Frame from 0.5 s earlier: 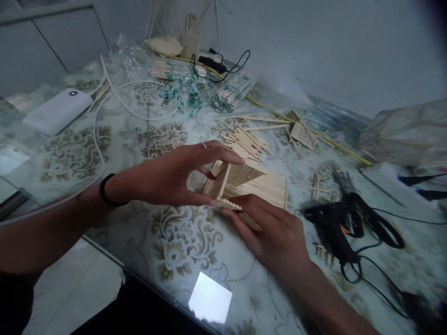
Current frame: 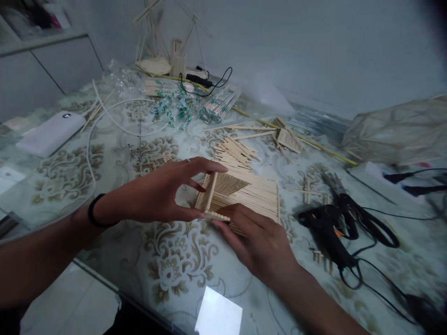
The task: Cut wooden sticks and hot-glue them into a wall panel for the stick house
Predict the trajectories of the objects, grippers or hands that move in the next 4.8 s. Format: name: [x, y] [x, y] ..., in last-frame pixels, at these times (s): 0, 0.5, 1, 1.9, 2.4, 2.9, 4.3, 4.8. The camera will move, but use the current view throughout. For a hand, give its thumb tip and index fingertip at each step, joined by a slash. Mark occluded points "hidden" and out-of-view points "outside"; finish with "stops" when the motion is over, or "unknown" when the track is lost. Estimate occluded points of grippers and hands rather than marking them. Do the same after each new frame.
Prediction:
angled wooden stick wall assembly: [219, 194] [220, 195] [219, 198] [219, 197] [216, 206] stops
left hand: [206, 216]/[231, 177] [207, 220]/[236, 176] [203, 219]/[233, 174] [201, 217]/[214, 188] [190, 215]/[217, 182] [193, 210]/[220, 178] [192, 204]/[220, 180] [201, 212]/[222, 182]
right hand: [217, 219]/[211, 222] [217, 219]/[215, 224] [217, 222]/[215, 224] [217, 221]/[211, 222] [223, 212]/[214, 213] [218, 216]/[203, 211] [219, 213]/[211, 217] [220, 213]/[211, 222]

